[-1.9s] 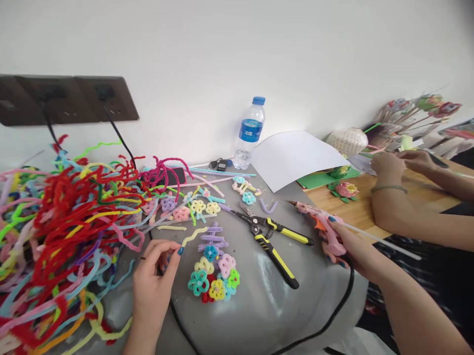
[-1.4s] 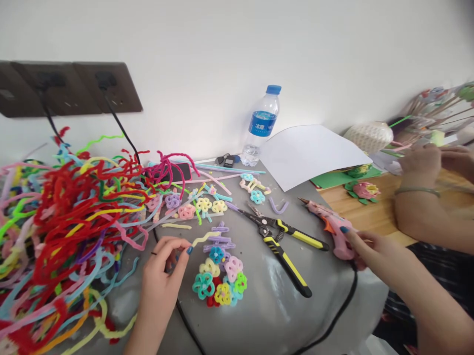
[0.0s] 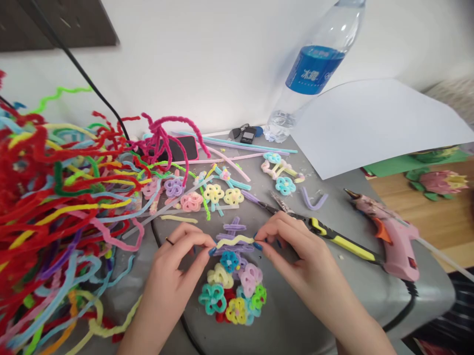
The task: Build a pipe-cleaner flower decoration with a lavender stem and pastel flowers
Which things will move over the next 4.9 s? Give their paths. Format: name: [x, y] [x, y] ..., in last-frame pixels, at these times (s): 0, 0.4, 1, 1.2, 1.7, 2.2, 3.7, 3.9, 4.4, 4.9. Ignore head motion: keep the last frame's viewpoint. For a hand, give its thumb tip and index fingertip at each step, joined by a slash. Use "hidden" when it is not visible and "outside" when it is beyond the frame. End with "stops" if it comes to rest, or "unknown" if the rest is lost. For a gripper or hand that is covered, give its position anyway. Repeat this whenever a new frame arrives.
left hand: [203, 243]/[212, 250] [202, 245]/[211, 251] [204, 245]/[212, 252] [205, 248]/[213, 253] [206, 250]/[214, 255] [205, 250]/[212, 258] [205, 250]/[213, 258] [202, 247]/[208, 255] [207, 250]/[215, 257] [207, 252]/[222, 255]
right hand: [265, 238]/[260, 247] [267, 237]/[259, 241] [265, 242]/[261, 252] [265, 244]/[261, 254] [262, 247]/[258, 258] [261, 246]/[256, 260] [258, 245]/[254, 257] [260, 246]/[255, 256] [251, 243]/[248, 255] [257, 246]/[248, 255]

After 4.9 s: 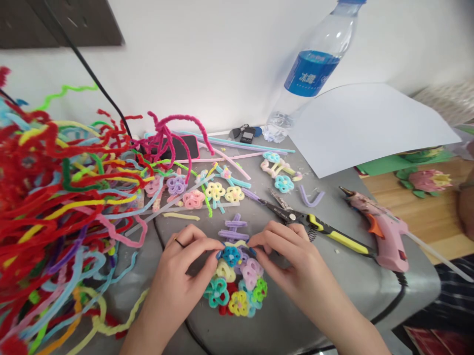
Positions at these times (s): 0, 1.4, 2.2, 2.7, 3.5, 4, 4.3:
left hand: [210, 248]/[225, 250] [209, 246]/[216, 253] [207, 246]/[214, 253] [209, 244]/[214, 253] [207, 245]/[213, 253] [200, 245]/[207, 254] [149, 260]/[166, 272]
right hand: [259, 241]/[250, 250] [259, 242]/[256, 252] [260, 242]/[256, 252] [261, 241]/[256, 253] [259, 242]/[256, 255] [283, 250]/[275, 255] [296, 287]/[321, 327]

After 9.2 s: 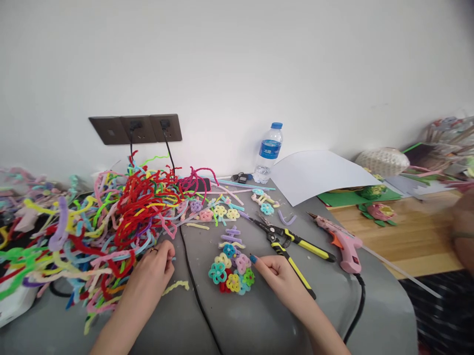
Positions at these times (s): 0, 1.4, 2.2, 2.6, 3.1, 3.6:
short lavender pipe-cleaner piece: [287, 222] [287, 222] [287, 222] [284, 218] [295, 213] [236, 293]
left hand: [163, 261]/[169, 260] [178, 245]/[179, 241] [173, 248]/[177, 244] [176, 248]/[181, 245] [187, 256]/[195, 253] [224, 290]/[233, 299]
right hand: [248, 255]/[274, 274] [247, 254]/[273, 273] [259, 241]/[281, 266] [282, 212]/[283, 216] [300, 217]/[301, 205] [233, 288]/[241, 299]

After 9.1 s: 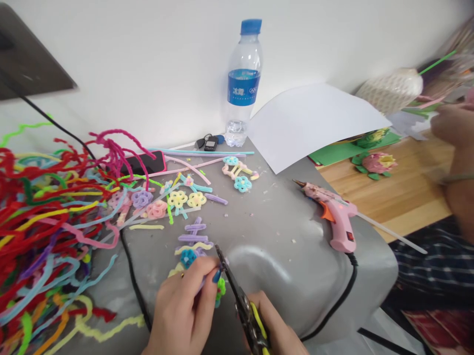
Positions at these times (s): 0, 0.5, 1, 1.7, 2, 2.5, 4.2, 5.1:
short lavender pipe-cleaner piece: [213, 272] [212, 272] [214, 268] [203, 269] [203, 271] [198, 275] [212, 259] [212, 257]
black and yellow cutting pliers: hidden hidden [252, 310] [271, 254] [269, 231] hidden [248, 307] [246, 308]
left hand: [208, 272]/[220, 271] [208, 273]/[221, 271] [208, 272]/[221, 269] [201, 269]/[213, 265] [201, 271]/[213, 270] [197, 275]/[211, 273] [197, 263]/[215, 260] [198, 263]/[216, 261]

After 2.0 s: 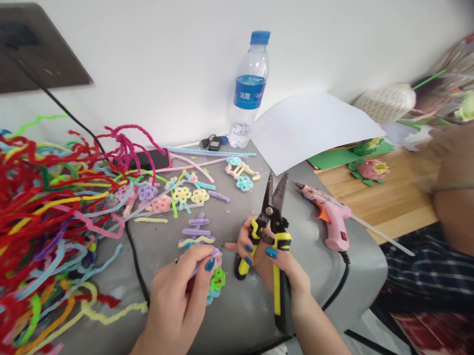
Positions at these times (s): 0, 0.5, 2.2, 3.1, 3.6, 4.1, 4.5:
short lavender pipe-cleaner piece: [207, 259] [203, 262] [215, 249] [216, 247] [207, 245] [140, 245] [115, 245]
black and yellow cutting pliers: [270, 226] [430, 277] [247, 298] [245, 298] [260, 281] [293, 264] [279, 235]
left hand: [206, 258]/[217, 259] [203, 262]/[216, 261] [201, 252]/[219, 250] [203, 253]/[220, 251] [198, 249]/[213, 252] [148, 245]/[158, 237] [116, 250]/[129, 235]
right hand: [268, 247]/[246, 227] [313, 257]/[291, 202] [232, 315]/[228, 293] [241, 344]/[239, 307] [251, 328]/[236, 296] [283, 283]/[277, 258] [273, 244]/[284, 232]

